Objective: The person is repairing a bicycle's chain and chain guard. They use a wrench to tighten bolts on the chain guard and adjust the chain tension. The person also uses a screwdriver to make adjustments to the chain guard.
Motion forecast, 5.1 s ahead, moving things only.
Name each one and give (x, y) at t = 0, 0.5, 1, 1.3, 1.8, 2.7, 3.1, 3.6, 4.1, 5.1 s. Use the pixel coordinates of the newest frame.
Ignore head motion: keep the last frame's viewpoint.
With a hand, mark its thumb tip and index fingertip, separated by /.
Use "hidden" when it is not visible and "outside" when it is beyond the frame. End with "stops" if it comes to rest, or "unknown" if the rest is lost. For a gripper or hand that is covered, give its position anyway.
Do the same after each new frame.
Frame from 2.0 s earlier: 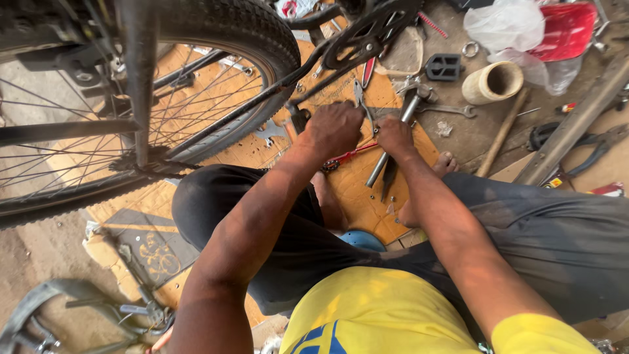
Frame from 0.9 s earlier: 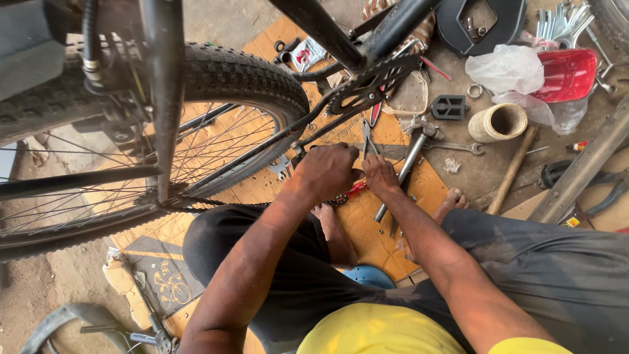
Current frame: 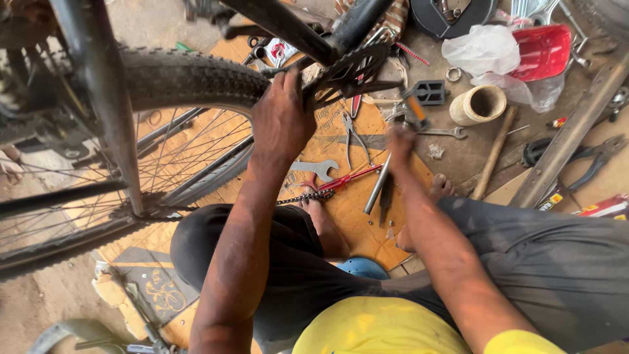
black bicycle crankset with chainring and pedal: (352, 75) (349, 73) (350, 72) (352, 71) (350, 72) (349, 71) (349, 70) (348, 64) stops
left hand: (312, 95)/(297, 71) (317, 82)/(313, 72) (315, 81)/(310, 71) (315, 84)/(309, 76) (314, 84)/(308, 75) (316, 84)/(310, 75) (314, 83)/(305, 81) (309, 85)/(302, 83) stops
right hand: (393, 125)/(390, 130) (361, 71)/(359, 68) (352, 91)/(356, 93) (376, 84)/(373, 75) (369, 87)/(369, 80) (343, 85)/(350, 80) (363, 82)/(360, 71) (339, 73)/(360, 78) (328, 81)/(359, 74) (360, 67)/(360, 67)

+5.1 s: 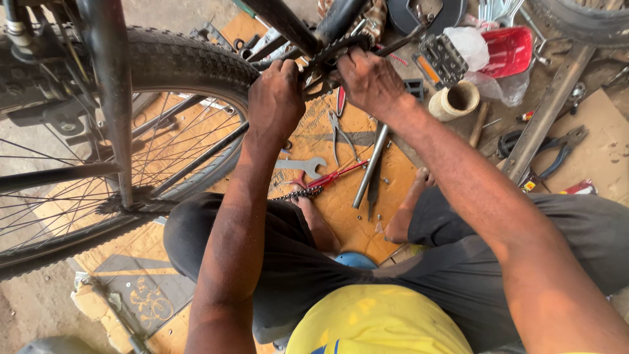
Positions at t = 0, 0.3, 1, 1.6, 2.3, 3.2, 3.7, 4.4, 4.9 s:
black bicycle crankset with chainring and pedal: (334, 63) (332, 64) (335, 63) (333, 63) (345, 52) (345, 62) (347, 59) (352, 57) (360, 57)
silver metal pliers: (339, 136) (339, 136) (339, 136) (339, 136) (339, 135) (358, 129) (340, 116) (339, 122) (359, 119)
left hand: (302, 83)/(293, 77) (304, 83)/(294, 77) (303, 83)/(293, 80) (302, 84)/(293, 80) (325, 77)/(321, 39) (327, 81)/(320, 58) (325, 80)/(318, 63) (333, 77)/(322, 64) (330, 68)/(323, 62)
right hand: (346, 64)/(346, 64) (332, 80)/(337, 72) (321, 85)/(343, 73) (331, 78)/(337, 76) (335, 158)/(349, 137) (371, 144)/(361, 149) (332, 138)/(325, 139) (334, 134)/(323, 133) (368, 133)/(364, 136)

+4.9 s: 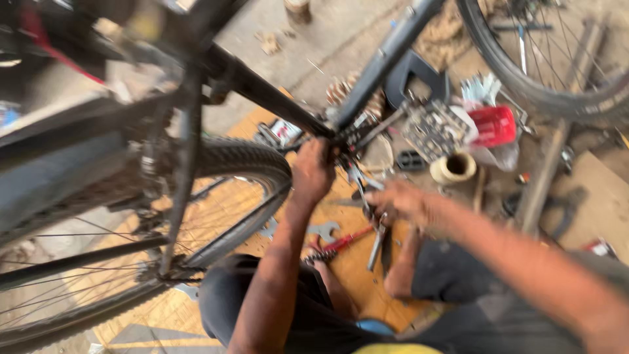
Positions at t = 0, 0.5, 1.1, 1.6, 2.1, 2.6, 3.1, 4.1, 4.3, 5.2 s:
black bicycle crankset with chainring and pedal: (360, 140) (352, 134) (347, 139) (352, 140) (340, 135) stops
dark metal bicycle chain: (318, 257) (318, 257) (318, 257) (318, 257) (264, 278) (212, 286) (212, 298) outside outside (192, 322)
silver metal pliers: (360, 183) (353, 184) (329, 197) (306, 213) stops
left hand: (336, 146)/(330, 141) (334, 147)/(326, 140) (335, 151)/(327, 135) (331, 158)/(326, 134) (258, 221)/(241, 212) (228, 271)/(209, 270) (201, 286)/(201, 284) (82, 307)/(70, 304) (84, 300)/(70, 301) (205, 211)/(210, 193)
right hand: (369, 196)/(365, 198) (361, 184)/(351, 197) (334, 202)/(335, 196) (450, 159)/(427, 151) (281, 272)/(274, 251) (268, 245)/(266, 238) (311, 247)/(308, 239) (317, 156)/(317, 153) (343, 146)/(346, 146) (276, 242)/(276, 215)

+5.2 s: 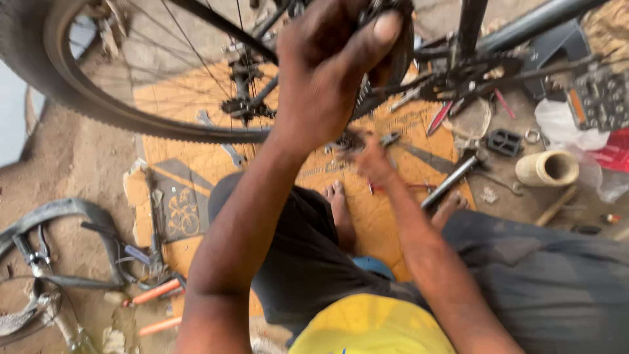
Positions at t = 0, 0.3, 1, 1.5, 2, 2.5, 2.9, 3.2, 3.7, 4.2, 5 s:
dark metal bicycle chain: (362, 106) (331, 126) (312, 151) (414, 234) (502, 207) (242, 269) (245, 139) (262, 103) (222, 180) (227, 166) (283, 178)
left hand: (382, 33)/(388, 22) (232, 52)/(228, 60) (191, 148)/(180, 110) (504, 87)/(528, 45) (398, 145)/(400, 127) outside outside (32, 32)/(23, 23) (106, 251)/(115, 245) (105, 203)/(109, 194) (148, 201)/(166, 209)
right hand: (337, 157)/(349, 134) (384, 133)/(381, 133) (408, 130)/(410, 122) (501, 124)/(509, 94) (486, 138)/(488, 122) (346, 259)/(343, 237) (412, 48)/(422, 37) outside (245, 86)/(258, 79) (313, 79)/(327, 81) (453, 63)/(462, 64)

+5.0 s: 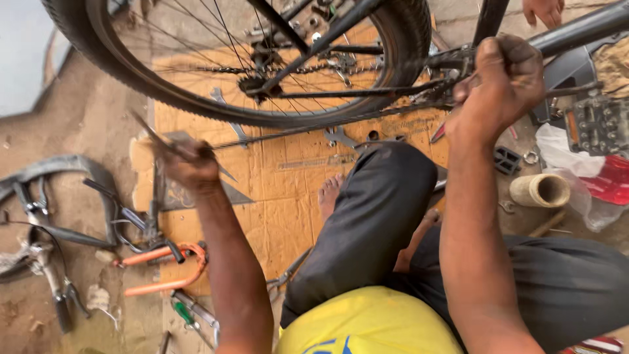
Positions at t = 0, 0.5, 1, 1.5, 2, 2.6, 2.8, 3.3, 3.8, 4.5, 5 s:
black bicycle crankset with chainring and pedal: (474, 76) (474, 76) (474, 76) (474, 76) (474, 76) (510, 85) (502, 91) (483, 90) (483, 90) (479, 89) (483, 84)
dark metal bicycle chain: (319, 126) (366, 112) (347, 74) (358, 57) (364, 74) (389, 88) (377, 98) (346, 102) (340, 102) (368, 101) (371, 88)
left hand: (159, 145)/(176, 156) (296, 128)/(287, 119) (240, 82)/(236, 73) (239, 69)/(234, 60) (249, 89)/(245, 83) (319, 101)/(308, 77) (391, 139)/(384, 117) (409, 139)/(390, 136) (406, 143)/(398, 142) (385, 134)/(385, 127) (372, 122)/(373, 114)
right hand: (491, 49)/(499, 50) (441, 127)/(446, 119) (470, 70)/(476, 65) (487, 58)/(501, 49) (497, 74)/(503, 64) (486, 119)/(529, 97) (475, 132)/(503, 114) (421, 163)/(415, 153) (407, 177)/(403, 170) (460, 128)/(467, 120) (522, 101)/(530, 100)

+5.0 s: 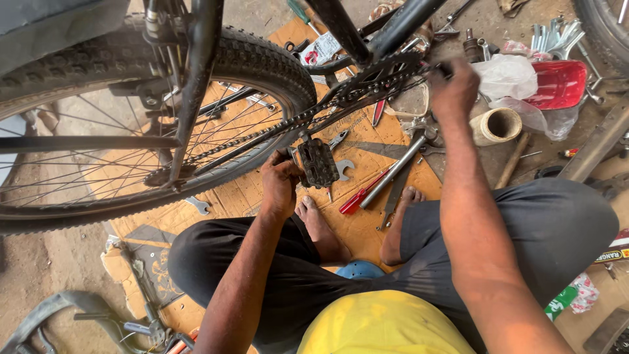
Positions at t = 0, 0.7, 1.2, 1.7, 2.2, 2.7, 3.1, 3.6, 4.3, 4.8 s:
dark metal bicycle chain: (285, 126) (286, 123) (291, 118) (288, 124) (293, 120) (293, 120) (290, 108) (283, 108) (282, 115) (274, 117)
left hand: (297, 165)/(294, 157) (299, 164)/(298, 159) (351, 154)/(354, 153) (345, 118)/(344, 112) (352, 128)/(353, 119) (372, 146)/(363, 134) (404, 170)/(404, 163) (391, 148)/(393, 142) (361, 152)/(359, 144) (329, 133)/(327, 123)
right hand: (428, 68)/(434, 64) (413, 71)/(414, 61) (412, 77)/(413, 65) (415, 76)/(416, 66) (420, 64)/(430, 52) (414, 59)/(427, 51) (415, 61)/(423, 56) (420, 59)/(430, 49) (385, 104)/(387, 113) (389, 141)/(394, 136)

